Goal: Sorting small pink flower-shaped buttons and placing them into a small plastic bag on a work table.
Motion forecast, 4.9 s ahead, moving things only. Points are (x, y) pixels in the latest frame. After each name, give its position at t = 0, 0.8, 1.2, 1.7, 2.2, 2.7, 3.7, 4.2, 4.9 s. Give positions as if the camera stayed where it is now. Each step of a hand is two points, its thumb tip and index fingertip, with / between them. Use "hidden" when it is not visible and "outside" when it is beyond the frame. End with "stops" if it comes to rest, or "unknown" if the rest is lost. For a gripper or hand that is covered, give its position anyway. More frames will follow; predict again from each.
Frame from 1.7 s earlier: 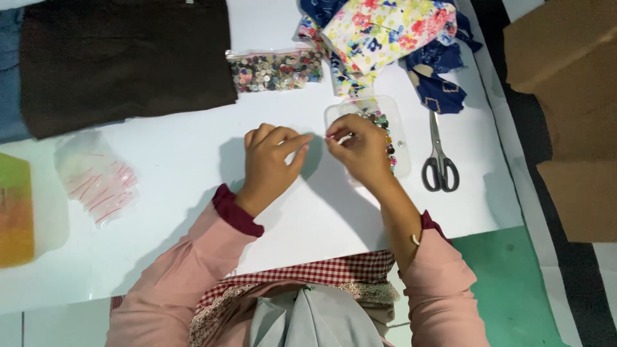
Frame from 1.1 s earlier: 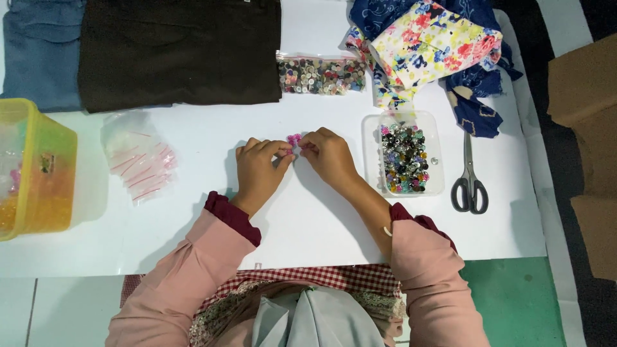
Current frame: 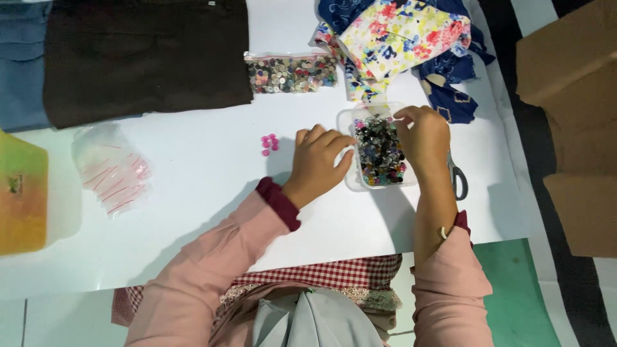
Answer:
pink flower button: hidden hidden hidden (318, 139) (264, 164) (265, 158) stops
pink flower button: hidden hidden hidden (376, 129) (281, 153) stops
left hand: (350, 152)/(354, 144) (358, 121)/(362, 135) (366, 122)/(365, 135) (317, 142)/(316, 138) (259, 167)/(258, 162) (263, 164)/(262, 155) (366, 127)/(366, 130) (367, 129)/(369, 132) (376, 153)/(377, 154)
right hand: (400, 124)/(397, 118) (398, 175)/(394, 171) (394, 166)/(388, 161) (379, 137)/(376, 130) (286, 155)/(282, 150) (284, 154)/(277, 150) (389, 133)/(383, 121) (389, 139)/(379, 132) (415, 164)/(408, 160)

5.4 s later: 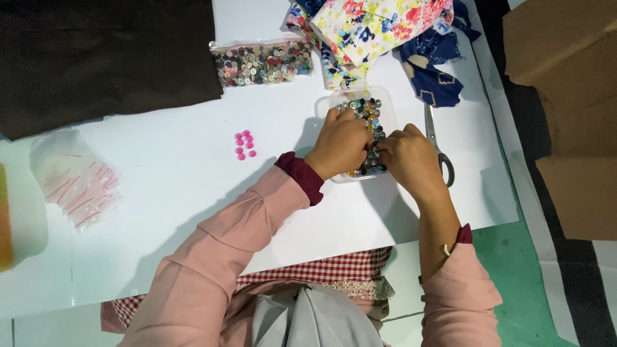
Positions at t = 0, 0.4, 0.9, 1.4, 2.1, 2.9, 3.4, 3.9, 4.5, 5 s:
pink flower button: hidden (357, 136) (269, 157) (238, 169) (241, 169) stops
pink flower button: hidden (380, 145) (314, 143) (253, 159) stops
left hand: (363, 150)/(365, 145) (354, 141)/(361, 133) (269, 163)/(270, 155) (240, 173)/(238, 165) (304, 161)/(302, 152) (361, 117)/(362, 117) (364, 112)/(361, 121) (361, 112)/(368, 114) (367, 114)/(366, 122) (366, 114)/(369, 115)
right hand: (385, 157)/(379, 152) (385, 151)/(381, 143) (317, 149)/(315, 140) (257, 163)/(253, 158) (372, 107)/(367, 102) (393, 144)/(381, 142) (381, 146)/(380, 142) (386, 165)/(384, 161) (382, 157)/(380, 154) (382, 155)/(381, 147)

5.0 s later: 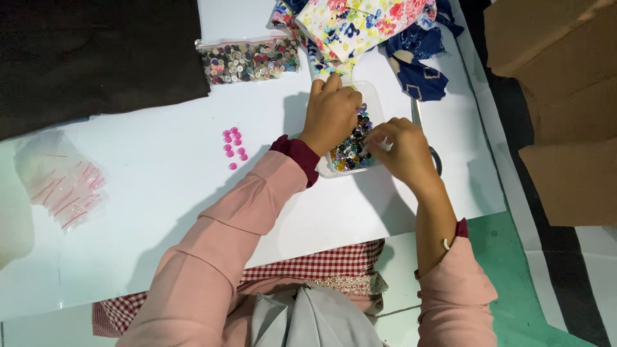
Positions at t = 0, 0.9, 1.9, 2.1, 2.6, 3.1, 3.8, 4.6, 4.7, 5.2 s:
pink flower button: hidden (251, 178) (239, 171) stops
pink flower button: hidden (272, 173) (253, 166) stops
left hand: (352, 108)/(355, 109) (245, 180)/(243, 175) (288, 163)/(290, 155) (338, 152)/(341, 145) (341, 157)/(340, 159) (338, 138)/(338, 141) (341, 149)/(338, 154) (340, 140)/(344, 137) (338, 144)/(341, 143) (339, 147)/(341, 146)
right hand: (369, 147)/(368, 139) (269, 174)/(268, 167) (348, 143)/(344, 135) (340, 164)/(345, 142) (365, 121)/(355, 105) (365, 147)/(357, 143) (356, 164)/(358, 156) (359, 159)/(358, 155) (360, 156)/(361, 149) (362, 156)/(361, 145)

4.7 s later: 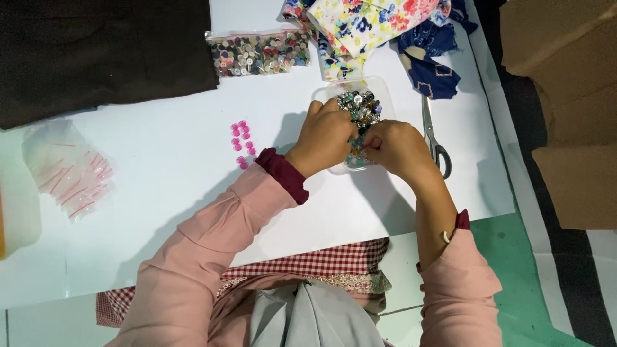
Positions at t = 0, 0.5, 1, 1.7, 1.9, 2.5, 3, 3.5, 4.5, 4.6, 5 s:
pink flower button: hidden hidden hidden (235, 180) (242, 180) hidden hidden hidden hidden (247, 175) (247, 175)
pink flower button: hidden hidden (379, 126) (269, 174) (258, 174) hidden hidden hidden hidden (261, 171) (261, 171)
left hand: (346, 142)/(349, 140) (346, 145)/(349, 144) (350, 139)/(350, 139) (231, 185)/(230, 179) (237, 185)/(237, 178) (297, 162)/(297, 152) (343, 127)/(340, 122) (348, 117)/(343, 118) (97, 179)/(83, 167) (72, 196)/(54, 181) (29, 206)/outside
right hand: (368, 155)/(368, 147) (369, 154)/(369, 144) (377, 132)/(382, 123) (269, 175)/(266, 169) (261, 175)/(260, 170) (360, 119)/(360, 100) (376, 155)/(362, 146) (374, 134)/(367, 124) (170, 189)/(158, 182) (132, 207)/(120, 204) (57, 180)/(41, 178)

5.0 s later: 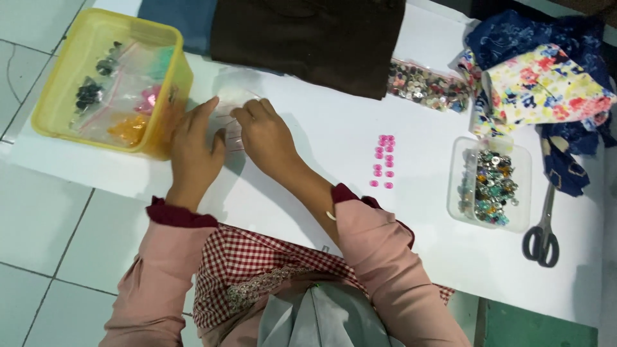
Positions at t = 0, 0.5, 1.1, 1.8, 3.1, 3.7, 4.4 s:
small clear zip bag: (229, 138) (233, 136) (237, 116) (386, 131) (382, 146) (381, 148) (378, 140)
left hand: (219, 131)/(216, 99) (216, 136)/(225, 106) (248, 122)/(233, 100) (379, 129)/(377, 129) (384, 155)/(396, 133) (388, 155)/(396, 132) (385, 145)/(389, 122)
right hand: (246, 121)/(237, 114) (240, 119)/(232, 115) (257, 112)/(246, 100) (403, 131)/(402, 115) (384, 144)/(386, 140) (389, 145)/(388, 139) (391, 187)/(386, 183)

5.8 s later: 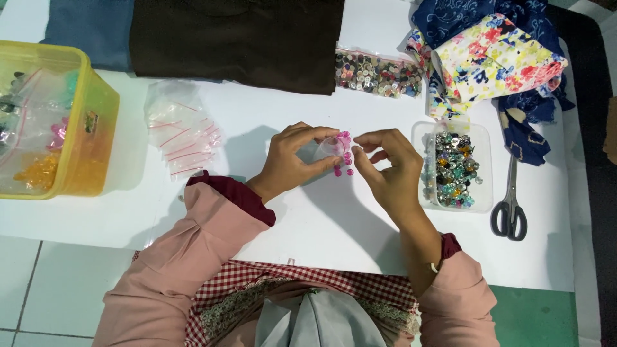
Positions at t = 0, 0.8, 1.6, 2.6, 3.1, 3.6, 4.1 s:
small clear zip bag: (330, 151) (329, 151) (332, 151) (321, 137) (324, 142) (320, 143) (318, 137)
pink flower button: (348, 161) (348, 161) (348, 161) (344, 159) (326, 137) hidden hidden
pink flower button: (337, 173) (339, 171) (342, 141) hidden hidden hidden hidden
pink flower button: (350, 172) (346, 171) (344, 140) hidden hidden hidden hidden
left hand: (339, 158)/(338, 132) (339, 159)/(339, 132) (340, 163)/(337, 134) (332, 149)/(326, 114) (334, 154)/(332, 120) (334, 153)/(328, 106) (330, 141)/(324, 113)
right hand: (357, 147)/(357, 141) (344, 172)/(340, 167) (346, 142)/(345, 134) (347, 163)/(342, 153) (330, 139)/(332, 129) (333, 139)/(335, 140) (350, 152)/(346, 147)

